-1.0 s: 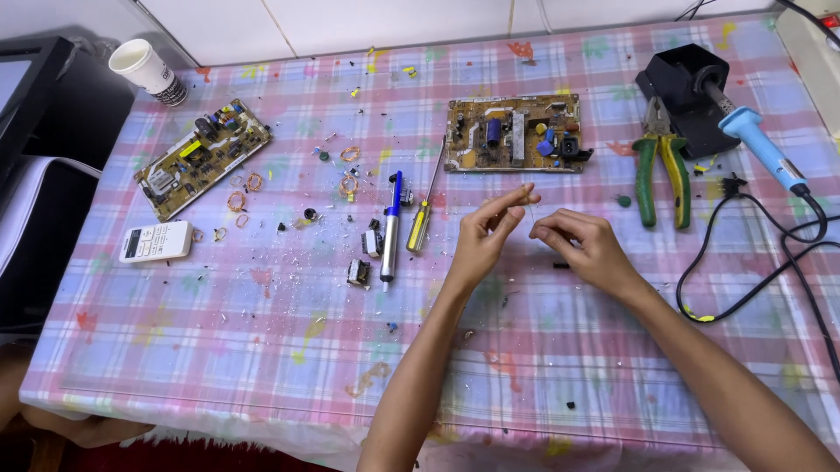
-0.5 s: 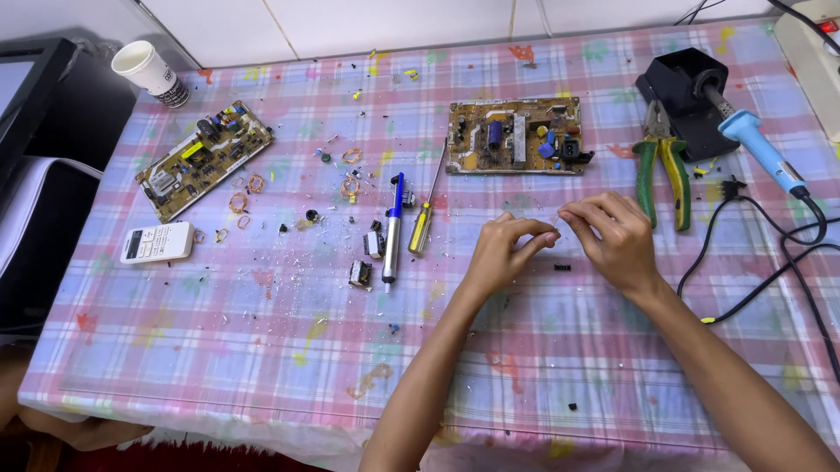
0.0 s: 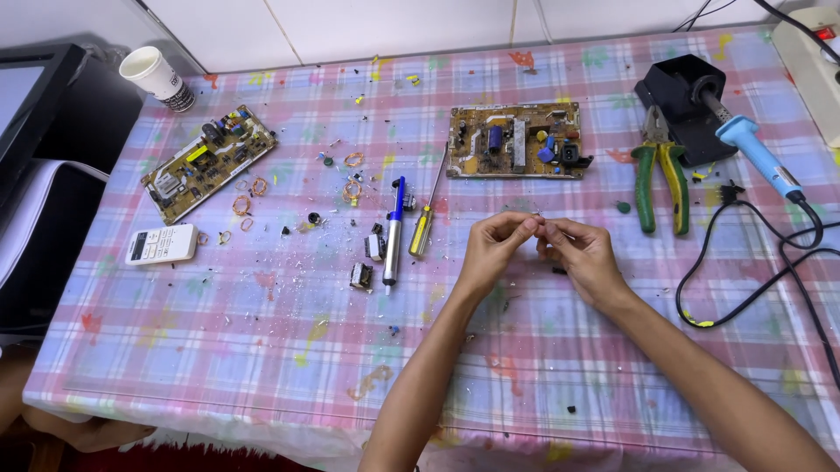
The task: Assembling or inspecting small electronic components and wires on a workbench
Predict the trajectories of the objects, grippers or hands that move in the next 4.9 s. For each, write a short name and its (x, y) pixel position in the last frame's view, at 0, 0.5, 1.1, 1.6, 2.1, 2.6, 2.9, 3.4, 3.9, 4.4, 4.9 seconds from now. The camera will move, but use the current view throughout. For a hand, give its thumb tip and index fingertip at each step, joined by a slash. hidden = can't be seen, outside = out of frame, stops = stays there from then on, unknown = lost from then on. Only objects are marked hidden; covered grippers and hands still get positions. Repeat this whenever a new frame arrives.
right hand: (545, 225)/(537, 226) (550, 217)/(549, 216) (551, 225)/(544, 218) (545, 232)/(548, 222) (559, 226)/(555, 222) (553, 222)/(556, 208) (547, 224)/(560, 201) (552, 229)/(570, 184) (550, 231)/(570, 189) (552, 227)/(553, 216) (552, 226)/(556, 213)

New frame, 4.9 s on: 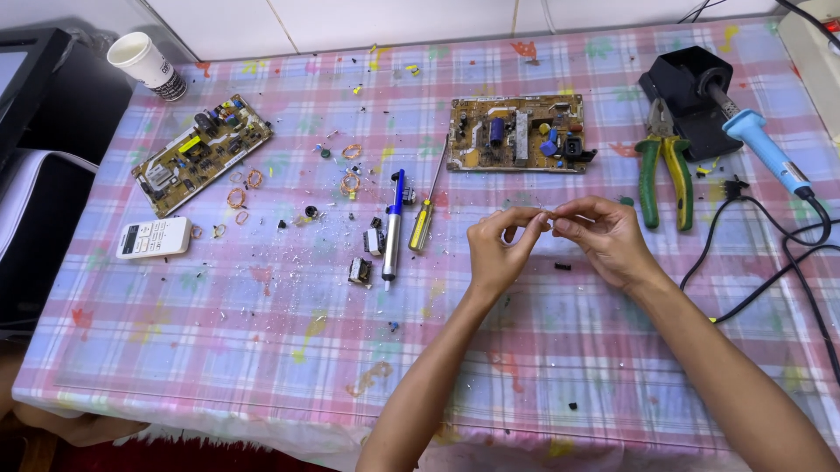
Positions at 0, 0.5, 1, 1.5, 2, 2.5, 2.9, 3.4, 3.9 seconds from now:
small coil of thin wire: (549, 222) (545, 217) (563, 221) (552, 219) (550, 224) (544, 227) (426, 173) (362, 178) hidden
left hand: (543, 215)/(546, 214) (541, 215)/(543, 215) (561, 227)/(559, 221) (550, 220)/(549, 220) (546, 226)/(548, 224) (539, 222)/(539, 224) (427, 177)/(431, 172) (395, 178)/(374, 152) (441, 190)/(438, 175)
right hand: (556, 222)/(559, 209) (551, 222)/(548, 219) (567, 214)/(569, 212) (559, 218)/(552, 214) (554, 224)/(554, 218) (555, 234)/(553, 227) (562, 268)/(556, 270) (577, 279)/(573, 281) (518, 184)/(511, 169)

